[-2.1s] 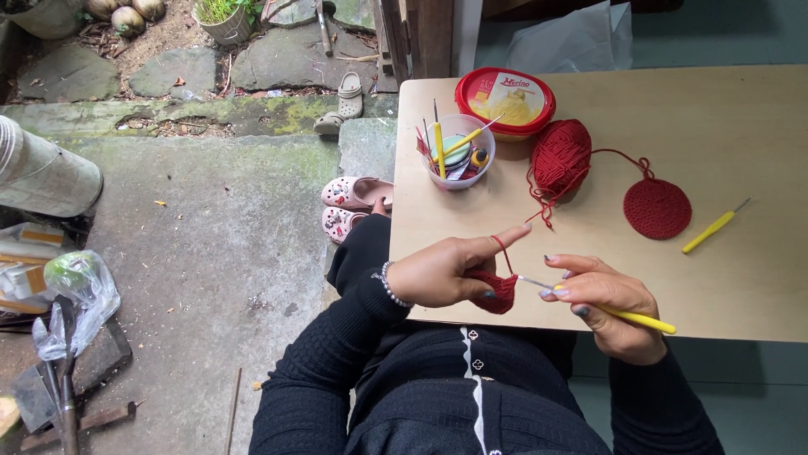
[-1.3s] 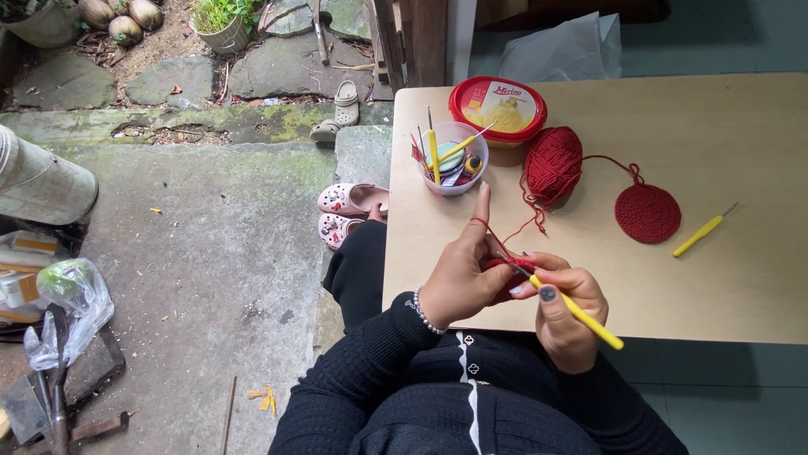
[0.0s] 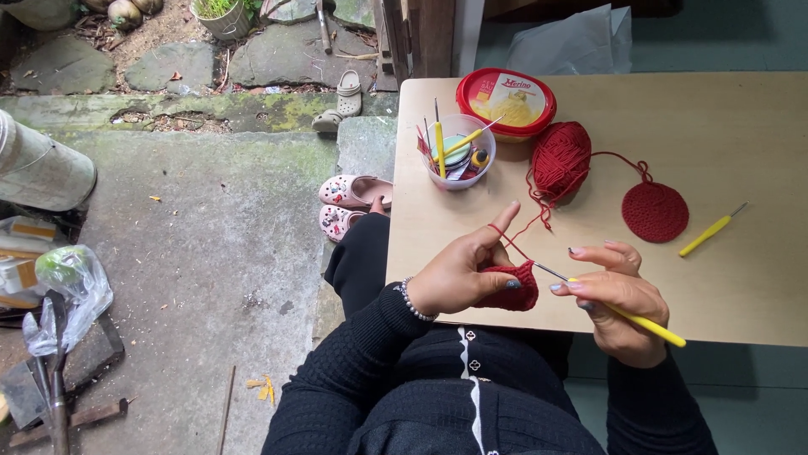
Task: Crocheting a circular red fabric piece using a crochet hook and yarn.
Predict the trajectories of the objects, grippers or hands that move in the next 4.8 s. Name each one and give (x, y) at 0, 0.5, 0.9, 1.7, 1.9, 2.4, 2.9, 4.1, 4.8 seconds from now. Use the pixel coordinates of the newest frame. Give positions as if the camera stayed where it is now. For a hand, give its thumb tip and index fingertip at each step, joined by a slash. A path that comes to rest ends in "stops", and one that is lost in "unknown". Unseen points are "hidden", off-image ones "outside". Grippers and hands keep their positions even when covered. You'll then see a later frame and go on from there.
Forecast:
yellow-handled crochet hook: (611, 305) (608, 288) (579, 263) (589, 260) (589, 263) (598, 265) (603, 262) (563, 322) (579, 320)
red crocheted circle: (510, 287) (503, 287) (511, 268) (517, 263) (519, 274) (524, 278) (514, 290) (510, 285) (515, 290)
left hand: (517, 282)/(514, 208) (504, 282)/(529, 232) (515, 273)/(530, 223) (512, 265)/(530, 256) (523, 276)/(544, 242) (535, 284)/(555, 236) (529, 274)/(537, 243) (523, 270)/(521, 230) (526, 277)/(510, 210)
right hand: (580, 298)/(567, 293) (585, 296)/(567, 292) (574, 256)/(556, 261) (584, 250)/(561, 254) (571, 257)/(555, 247) (581, 255)/(562, 254) (588, 253)/(570, 249) (539, 303)/(538, 289) (560, 317)/(554, 300)

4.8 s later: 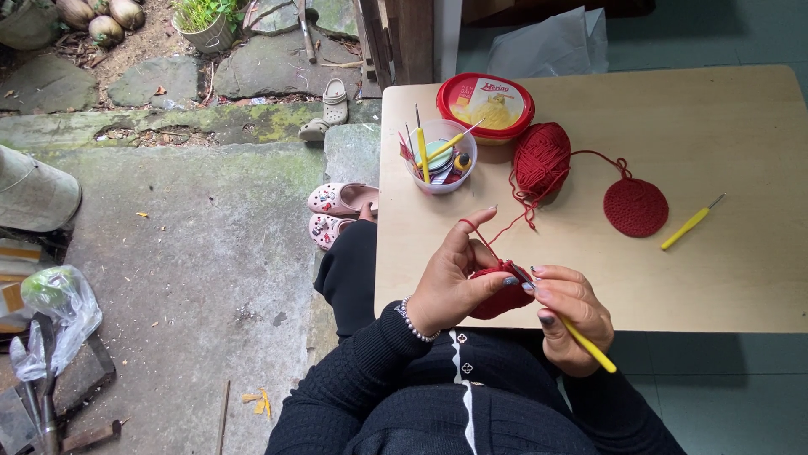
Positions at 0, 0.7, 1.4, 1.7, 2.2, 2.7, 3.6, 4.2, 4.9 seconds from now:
yellow-handled crochet hook: (562, 317) (573, 308) (552, 305) (556, 303) (553, 258) (536, 250) (540, 237) stops
red crocheted circle: (500, 291) (501, 298) (495, 297) (500, 301) (506, 276) (499, 269) stops
left hand: (510, 277)/(491, 212) (513, 287)/(476, 198) (466, 242)/(446, 193) (431, 222)/(412, 177) (448, 245)/(442, 226) (498, 335)/(511, 284) (496, 300)/(475, 244) (489, 304)/(462, 248) (493, 343)/(502, 285)
right hand: (544, 315)/(538, 299) (551, 310)/(544, 295) (528, 289)/(525, 279) (530, 287)/(527, 278) (537, 254)/(531, 240) (573, 257)/(589, 241) (507, 292)/(538, 251) (506, 294)/(517, 255) (504, 247)/(517, 211)

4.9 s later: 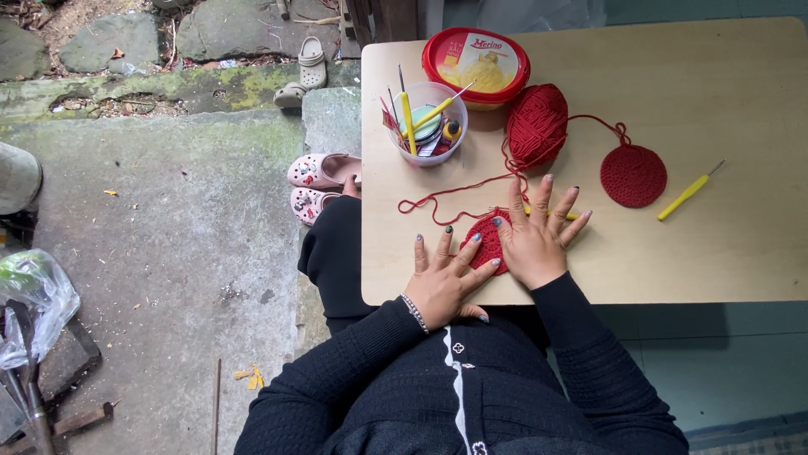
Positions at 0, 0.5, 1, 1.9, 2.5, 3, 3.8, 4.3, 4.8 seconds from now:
red crocheted circle: (489, 244) (484, 238) (484, 237) (483, 238) (475, 230) (476, 232) (472, 228) (472, 221) (472, 221)
left hand: (485, 322)/(494, 263) (482, 309)/(458, 237) (475, 294)/(460, 224) (480, 278)/(472, 237) (483, 282)/(478, 225) (489, 276)/(470, 221) (469, 254)/(450, 206) (354, 356)/(345, 317) (346, 391)/(367, 340)
right hand: (497, 223)/(511, 184) (483, 273)/(496, 234) (483, 281)/(486, 244) (482, 267)/(478, 231) (474, 278)/(484, 227) (508, 255)/(500, 215) (472, 261)/(482, 211) (565, 357)/(571, 341) unknown

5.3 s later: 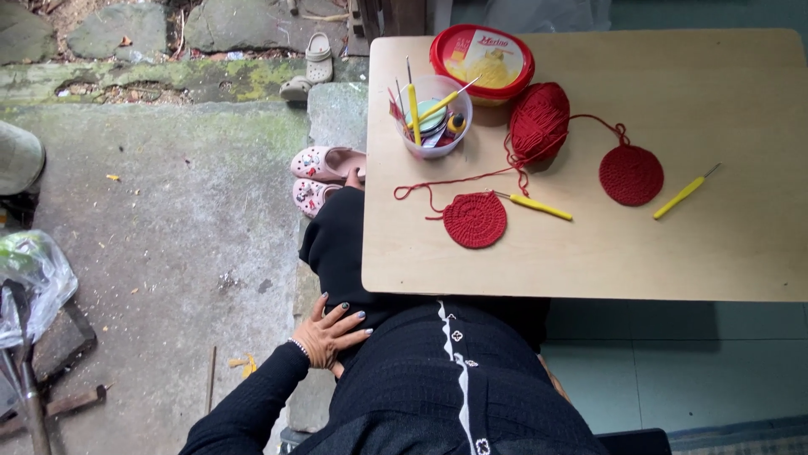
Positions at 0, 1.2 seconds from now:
left hand: (347, 386)/(370, 332) (370, 354)/(363, 339)
right hand: (472, 296)/(483, 270) (549, 349)/(545, 349)

